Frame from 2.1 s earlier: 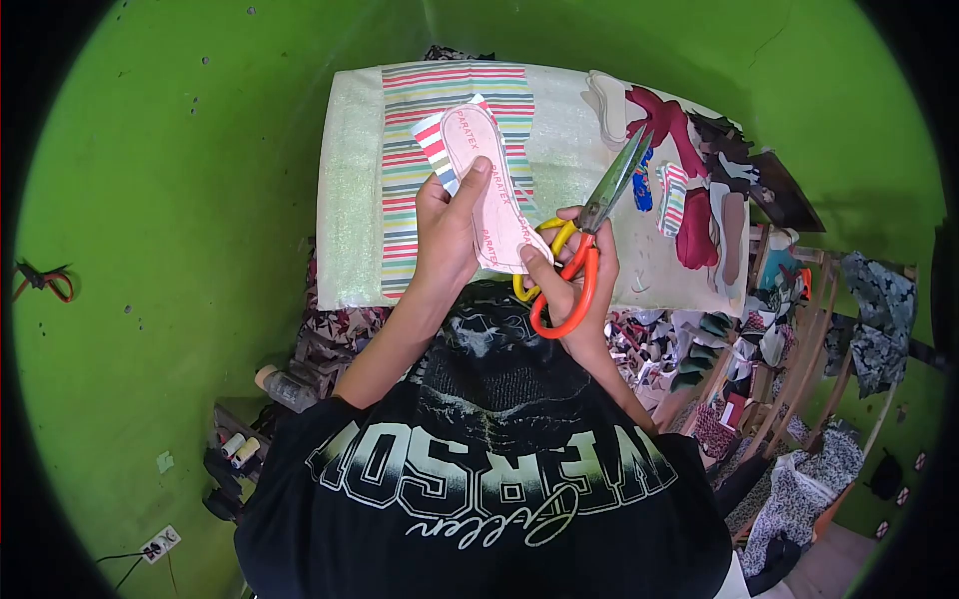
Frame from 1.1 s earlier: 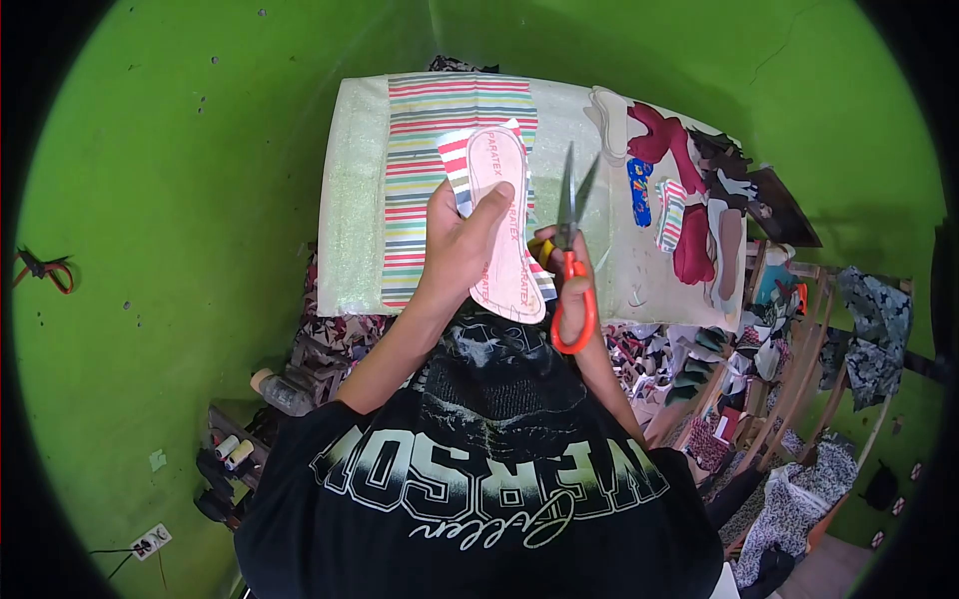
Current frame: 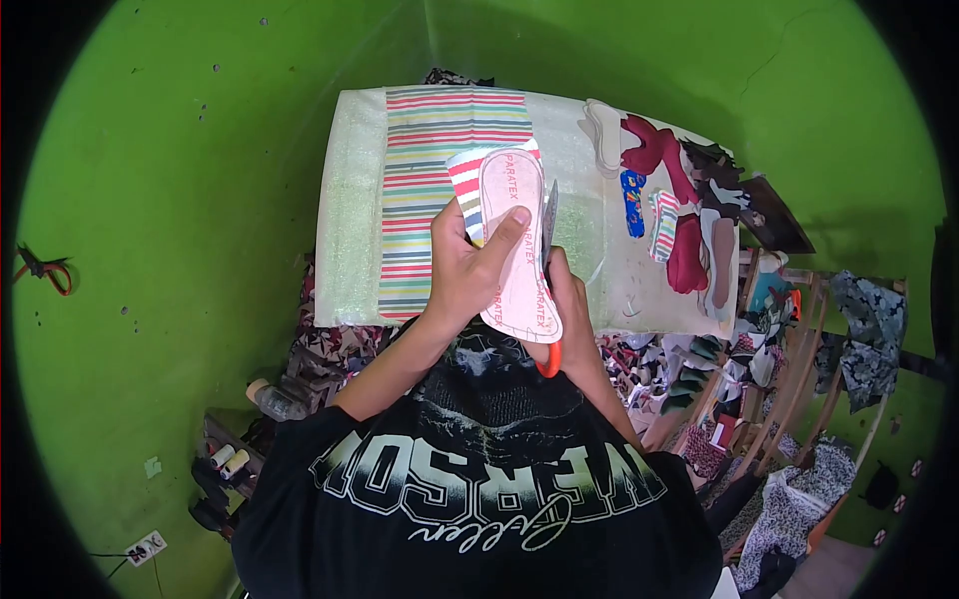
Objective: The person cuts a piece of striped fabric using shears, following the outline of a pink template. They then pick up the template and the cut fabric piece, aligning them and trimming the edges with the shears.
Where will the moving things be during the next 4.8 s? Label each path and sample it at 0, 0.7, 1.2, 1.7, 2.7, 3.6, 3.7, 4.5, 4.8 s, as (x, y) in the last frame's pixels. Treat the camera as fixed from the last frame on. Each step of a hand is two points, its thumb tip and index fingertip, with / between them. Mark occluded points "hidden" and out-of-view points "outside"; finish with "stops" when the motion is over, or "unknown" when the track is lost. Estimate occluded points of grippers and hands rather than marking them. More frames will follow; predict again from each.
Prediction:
shears with orange and yellow handles: (547, 267) (542, 260) (547, 266) (553, 272) (560, 263) (567, 271) (569, 274) (614, 242) (603, 219)
pink template: (517, 246) (513, 247) (517, 255) (516, 265) (509, 272) (486, 277) (482, 278) (484, 303) (490, 300)
small striped fabric piece: (478, 202) (474, 201) (480, 209) (486, 214) (490, 214) (482, 219) (480, 219) (505, 248) (509, 250)
left hand: (523, 212)/(522, 198) (518, 209)/(518, 201) (523, 217)/(524, 205) (530, 226)/(526, 204) (529, 236)/(528, 205) (514, 250)/(518, 216) (511, 252)/(516, 216) (521, 287)/(532, 256) (513, 297)/(529, 268)
right hand: (500, 307)/(528, 258) (514, 291)/(533, 266) (520, 301)/(534, 266) (528, 299)/(539, 264) (550, 308)/(553, 271) (554, 321)/(561, 274) (562, 324)/(567, 278) (562, 266)/(584, 230) (553, 255)/(576, 217)

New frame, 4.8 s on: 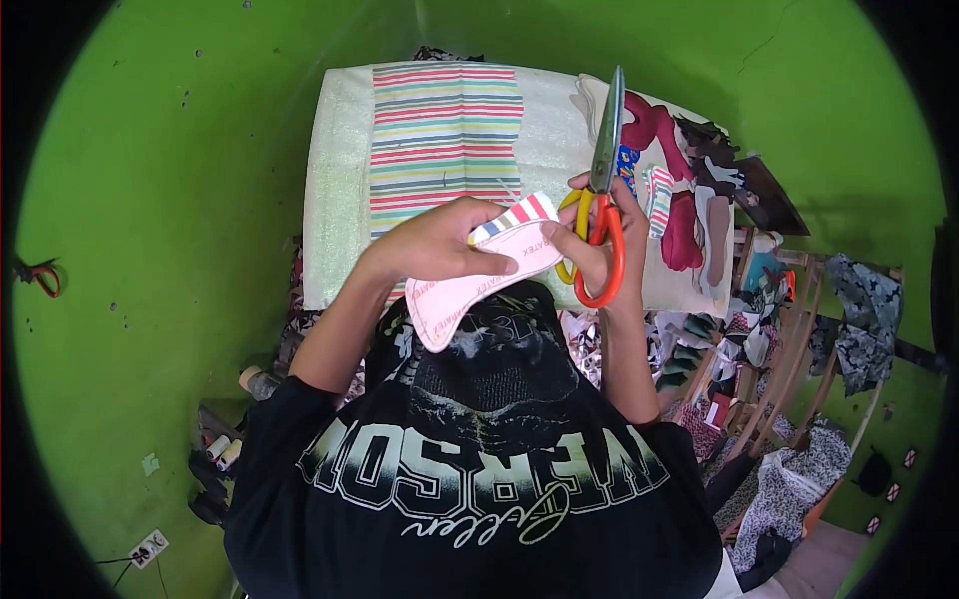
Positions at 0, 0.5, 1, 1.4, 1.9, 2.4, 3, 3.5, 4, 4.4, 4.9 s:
shears with orange and yellow handles: (599, 190) (602, 195) (599, 205) (591, 203) (572, 220) (535, 239) (537, 240) (538, 248) (541, 246) (548, 251) (549, 257)
pink template: (481, 276) (486, 176) (495, 159) (492, 162) (458, 140) (451, 140) (450, 130) (453, 122) (456, 126) (469, 123) (476, 127)
small striped fabric piece: (501, 223) (518, 166) (534, 163) (529, 167) (491, 124) (489, 118) (484, 111) (488, 106) (492, 111) (508, 112) (516, 116)
left hand: (505, 272)/(522, 242) (436, 143)/(448, 136) (502, 202)/(427, 122) (503, 205)/(486, 123) (503, 186)/(437, 98) (514, 174)/(412, 102) (502, 171)/(409, 91) (502, 174)/(420, 75) (503, 177)/(419, 81) (508, 188)/(450, 72) (507, 195)/(464, 75)
right hand: (546, 227)/(571, 188) (549, 225)/(573, 194) (545, 217)/(573, 199) (541, 218)/(567, 198) (580, 238)/(548, 209) (549, 283)/(511, 226) (525, 267)/(520, 235) (537, 282)/(520, 244) (545, 287)/(519, 245) (531, 306)/(536, 247) (541, 308)/(530, 252)

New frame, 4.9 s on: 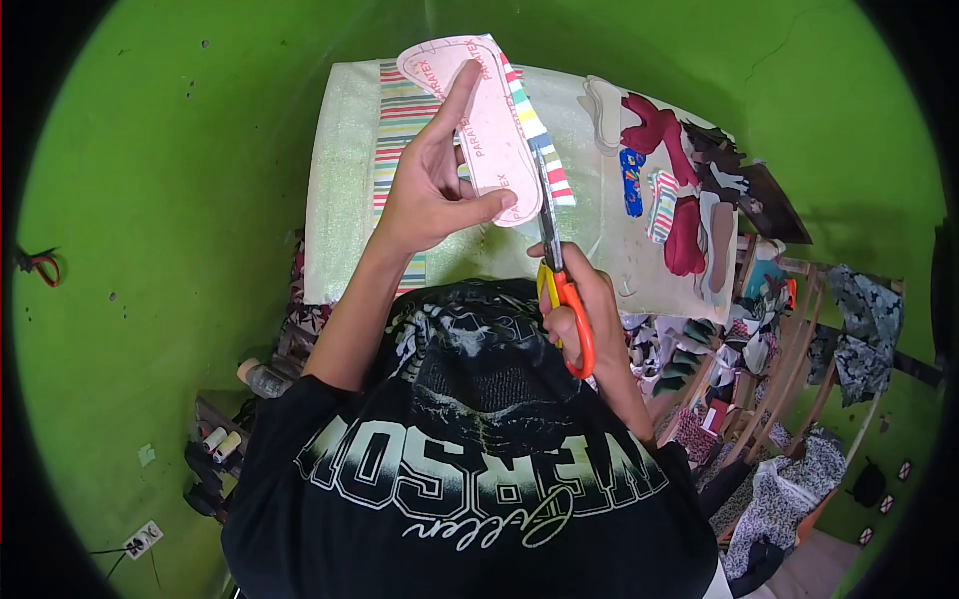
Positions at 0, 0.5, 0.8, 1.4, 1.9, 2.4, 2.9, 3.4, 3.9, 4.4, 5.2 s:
shears with orange and yellow handles: (554, 261) (551, 264) (550, 257) (555, 254) (561, 246) (582, 226) (585, 222) (583, 229) (594, 240) (550, 277) (560, 253)
pink template: (485, 127) (489, 136) (500, 147) (505, 155) (513, 160) (490, 147) (491, 170) (496, 172) (498, 179) (506, 175) (520, 198)
small striped fabric piece: (526, 117) (531, 127) (539, 134) (545, 136) (552, 130) (513, 117) (510, 143) (521, 149) (528, 151) (537, 150) (550, 169)
left hand: (515, 197)/(475, 74) (510, 209)/(487, 78) (515, 223)/(499, 88) (520, 237)/(505, 96) (526, 242)/(511, 99) (526, 213)/(473, 93) (502, 173)/(471, 120) (505, 171)/(494, 138) (522, 203)/(491, 122) (529, 201)/(501, 114) (538, 229)/(527, 141)
right hand: (546, 313)/(535, 254) (538, 321)/(532, 258) (532, 302)/(533, 258) (539, 307)/(544, 276) (544, 297)/(548, 262) (550, 248)/(552, 218) (524, 242)/(556, 213) (522, 246)/(555, 219) (536, 260)/(564, 229) (540, 317)/(535, 286) (566, 281)/(531, 250)

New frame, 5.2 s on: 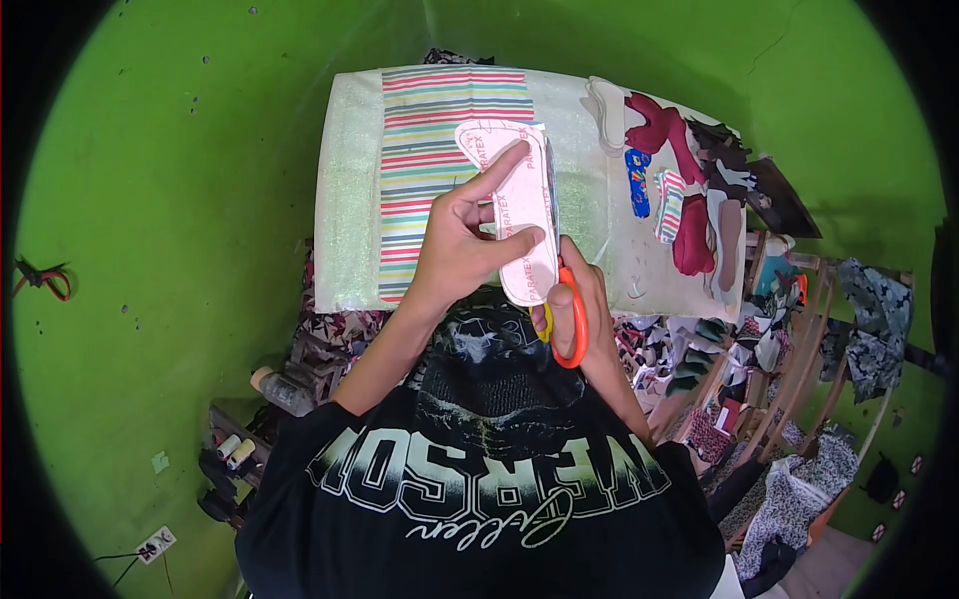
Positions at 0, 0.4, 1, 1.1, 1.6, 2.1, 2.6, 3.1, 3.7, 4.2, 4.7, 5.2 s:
shears with orange and yellow handles: (560, 261) (557, 246) (556, 241) (556, 242) (558, 236) (571, 230) (577, 248) (597, 259) (609, 256) (599, 274) (618, 251) (625, 229)
pink template: (520, 207) (519, 214) (517, 220) (517, 221) (519, 225) (509, 222) (510, 235) (502, 244) (499, 249) (506, 263) (507, 263) (514, 271)
left hand: (538, 237)/(525, 150) (537, 241)/(530, 155) (538, 247)/(529, 161) (538, 250)/(530, 165) (537, 254)/(527, 166) (525, 252)/(522, 163) (508, 282)/(532, 190) (489, 291)/(542, 210) (490, 299)/(541, 214) (483, 309)/(548, 242) (486, 309)/(552, 239) (521, 299)/(551, 243)
right hand: (564, 290)/(533, 257) (572, 291)/(540, 245) (589, 273)/(529, 243) (591, 270)/(525, 243) (579, 264)/(533, 245) (586, 255)/(544, 242) (575, 289)/(560, 248) (593, 313)/(580, 254) (606, 311)/(590, 263) (601, 337)/(580, 268) (593, 304)/(595, 265) (556, 257)/(586, 219)

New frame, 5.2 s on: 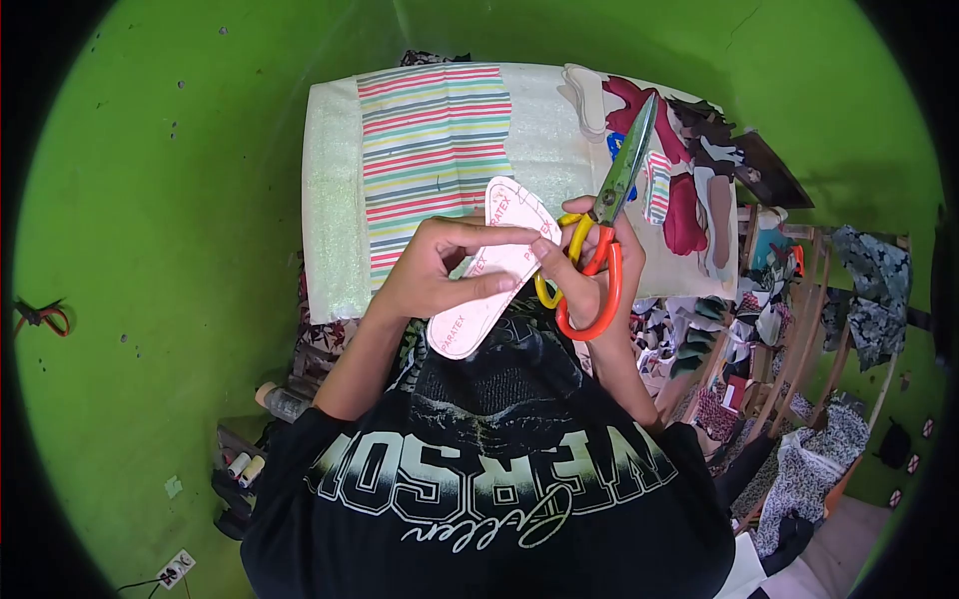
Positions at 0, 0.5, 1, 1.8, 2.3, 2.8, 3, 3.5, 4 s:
shears with orange and yellow handles: (605, 214) (580, 239) (566, 267) (508, 208) (496, 224) (494, 228) (493, 230) (492, 234) hidden
pink template: (496, 267) (480, 274) (474, 275) (453, 231) (459, 219) (473, 206) (486, 198) (486, 207) hidden
small striped fabric piece: hidden hidden hidden hidden hidden hidden (458, 195) (441, 208) (471, 210)
left hand: (506, 294)/(531, 235) (498, 231)/(498, 207) (501, 235)/(505, 208) (457, 193)/(445, 161) (446, 177)/(436, 166) (457, 171)/(440, 159) (465, 185)/(471, 174) (417, 186)/(434, 181) (446, 173)/(474, 173)
right hand: (537, 248)/(565, 207) (530, 290)/(552, 231) (540, 359)/(561, 276) (496, 221)/(524, 204) (498, 233)/(508, 216) (479, 221)/(486, 211) (488, 210)/(491, 206) (498, 210)/(509, 204) (472, 250)/(477, 234)

